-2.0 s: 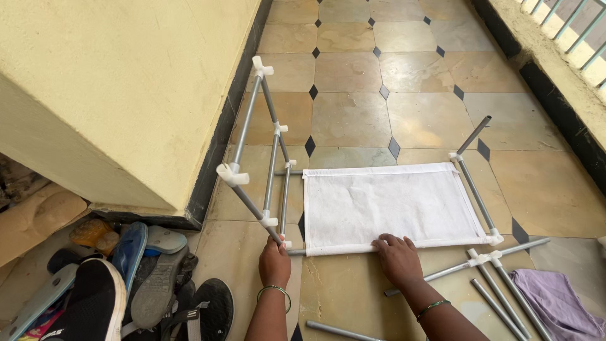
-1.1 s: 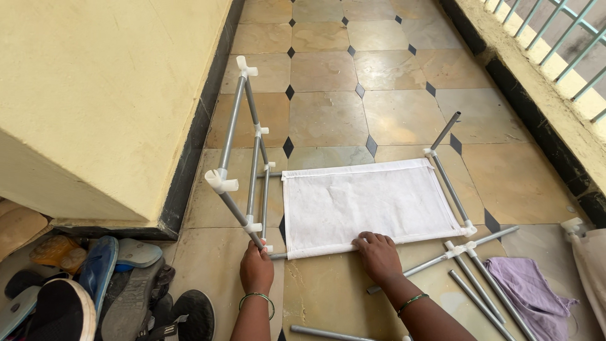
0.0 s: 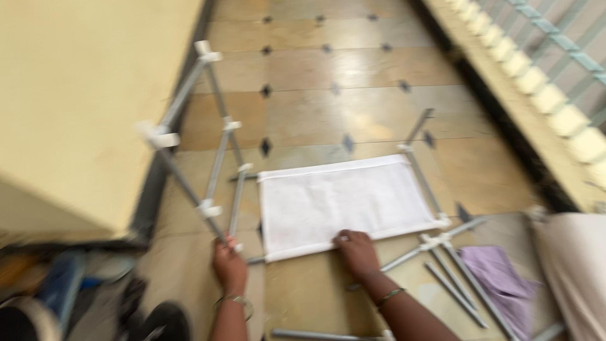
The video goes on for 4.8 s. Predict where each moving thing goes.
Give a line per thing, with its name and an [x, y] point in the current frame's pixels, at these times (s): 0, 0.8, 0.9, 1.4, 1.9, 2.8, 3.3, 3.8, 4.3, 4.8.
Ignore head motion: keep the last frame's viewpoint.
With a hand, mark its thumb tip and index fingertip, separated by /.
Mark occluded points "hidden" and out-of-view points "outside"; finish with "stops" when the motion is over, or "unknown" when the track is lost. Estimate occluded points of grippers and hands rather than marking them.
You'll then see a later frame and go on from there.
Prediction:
grey ladder-shaped pipe frame with white connectors: [219, 166] [269, 134] [268, 132] [256, 122] [305, 130] [320, 128] [323, 132] [315, 132] [327, 135] [327, 134]
purple cloth: [499, 282] [492, 268] [484, 268] [436, 195] [368, 209] [316, 248] [315, 248] [308, 254] [304, 254] [316, 248]
left hand: [230, 241]/[231, 239] [264, 223]/[265, 219] [263, 222]/[264, 217] [267, 220]/[268, 214] [291, 226]/[293, 214] [300, 223]/[302, 212] [300, 226]/[299, 218] [300, 231]/[295, 217] [302, 237]/[298, 224] [302, 236]/[298, 225]
right hand: [342, 247]/[335, 241] [464, 254]/[496, 262] [474, 254]/[482, 254] [462, 181]/[462, 181] [385, 190]/[389, 190] [329, 230]/[319, 212] [329, 233]/[316, 218] [325, 237]/[311, 220] [318, 237]/[309, 224] [331, 224]/[323, 211]

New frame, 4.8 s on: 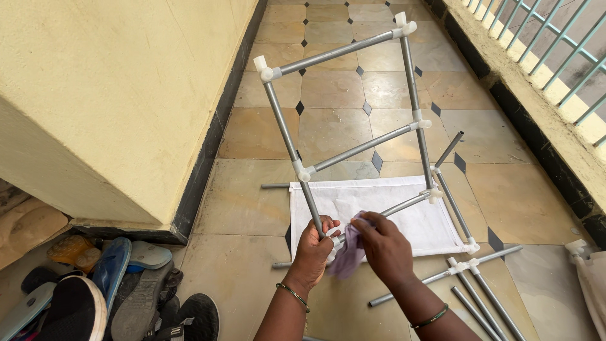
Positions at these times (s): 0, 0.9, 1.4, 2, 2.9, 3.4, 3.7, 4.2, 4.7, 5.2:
purple cloth: [348, 249] [361, 233] [346, 235] [344, 226] [345, 257] [342, 254] [358, 221] [362, 241] [360, 229] [364, 222]
left hand: [331, 242]/[328, 232] [331, 217]/[333, 207] [313, 212]/[321, 207] [315, 211]/[323, 205] [324, 211]/[332, 207] stops

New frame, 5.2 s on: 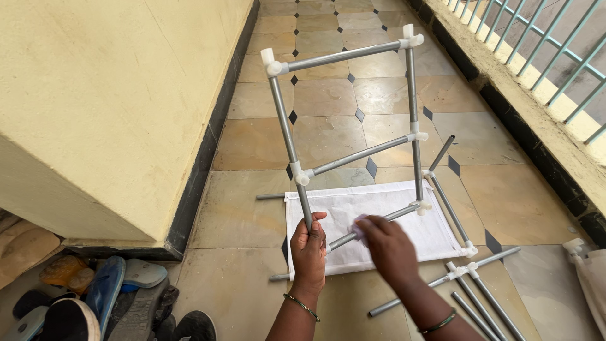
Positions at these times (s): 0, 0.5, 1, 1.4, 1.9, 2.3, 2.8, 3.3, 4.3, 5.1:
grey ladder-shaped pipe frame with white connectors: [359, 155] [392, 176] [341, 155] [347, 155] [343, 155] [345, 152] [346, 152] [346, 153] [345, 154] [355, 160]
purple cloth: [360, 230] [353, 284] [350, 241] [400, 220] [389, 216] [380, 224] [390, 218] [379, 222] [380, 231] [377, 231]
left hand: [317, 221]/[327, 217] [333, 228]/[342, 224] [308, 220]/[317, 216] [309, 220]/[319, 216] [310, 221]/[322, 221] [308, 221]/[320, 218] [305, 218]/[317, 217] [305, 218]/[316, 216] [298, 218]/[310, 218] [308, 218]/[312, 215]
right hand: [361, 233]/[357, 222] [344, 259]/[340, 245] [363, 239]/[351, 224] [425, 208]/[423, 203] [416, 211]/[408, 202] [411, 215]/[397, 207] [402, 215]/[401, 207] [395, 216]/[398, 204] [400, 210]/[400, 203] [384, 219]/[389, 203]

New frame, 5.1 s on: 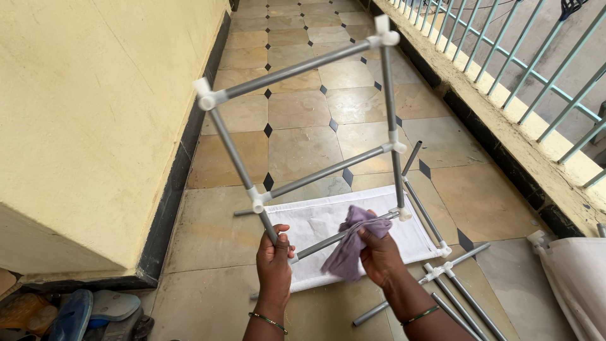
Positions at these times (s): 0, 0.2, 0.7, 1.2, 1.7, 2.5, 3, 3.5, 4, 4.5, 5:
grey ladder-shaped pipe frame with white connectors: [328, 171] [326, 171] [330, 172] [330, 172] [324, 181] [360, 208] [367, 211] [360, 218] [365, 212] [361, 212] [357, 214]
purple cloth: [355, 241] [359, 241] [353, 246] [334, 259] [350, 250] [328, 245] [326, 245] [309, 273] [313, 263] [320, 261] [315, 265]
left hand: [284, 233]/[289, 229] [281, 233]/[286, 230] [286, 234]/[291, 231] [293, 237]/[298, 234] [297, 243]/[295, 228] [307, 228]/[292, 200] [327, 205]/[324, 195] [311, 217]/[301, 199] [330, 193]/[330, 154] [317, 181]/[318, 176] [316, 175]/[318, 180]
right hand: [361, 228]/[365, 211] [375, 222]/[380, 209] [371, 223]/[371, 212] [345, 240]/[342, 233] [366, 221]/[356, 224] [318, 241]/[312, 239] [314, 242]/[314, 239] [302, 252]/[300, 246] [300, 239]/[297, 234] [300, 248]/[299, 244] [299, 252]/[297, 253]

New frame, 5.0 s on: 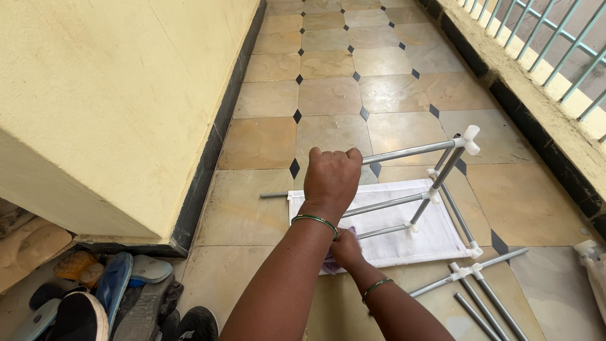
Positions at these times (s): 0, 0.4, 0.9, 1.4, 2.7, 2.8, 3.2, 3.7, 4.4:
purple cloth: [337, 253] [334, 264] [333, 263] [336, 264] [329, 267] [329, 268] [347, 240] [379, 206] [381, 213]
right hand: [322, 238]/[320, 240] [322, 236]/[320, 238] [322, 239]/[321, 240] [324, 237]/[326, 243] [317, 232]/[318, 238] [319, 236]/[321, 241] [361, 227]/[357, 232] [360, 213]/[357, 207] [345, 216]/[345, 212]

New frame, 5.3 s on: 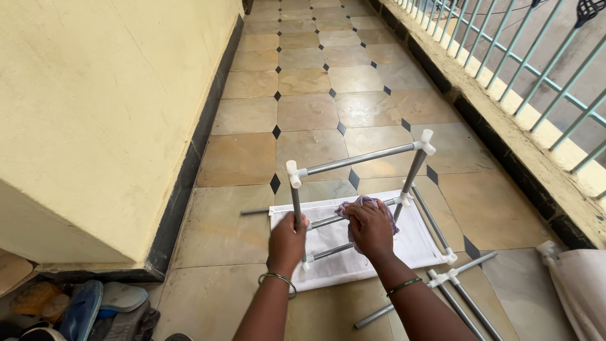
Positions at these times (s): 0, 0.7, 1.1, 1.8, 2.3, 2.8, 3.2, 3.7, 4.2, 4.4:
grey ladder-shaped pipe frame with white connectors: [352, 214] [351, 213] [352, 216] [352, 214] [351, 212] [354, 214] [356, 214] [321, 241] [319, 231] [320, 231]
purple cloth: [365, 214] [351, 223] [342, 233] [324, 234] [327, 222] [355, 218] [348, 231] [358, 222] [385, 199] [368, 202]
left hand: [308, 220]/[304, 220] [308, 222]/[305, 224] [307, 223]/[304, 226] [306, 223]/[303, 226] [303, 222]/[300, 220] [307, 224]/[304, 227] [309, 223]/[305, 225] [336, 233]/[325, 198] [337, 230]/[328, 229] [335, 231]/[329, 228]
right hand: [351, 216]/[347, 214] [340, 220]/[337, 211] [341, 225]/[339, 213] [328, 230]/[323, 225] [313, 243]/[312, 224] [350, 216]/[350, 211] [350, 222]/[347, 213] [339, 239]/[336, 229] [411, 196]/[411, 194] [384, 194]/[387, 185]

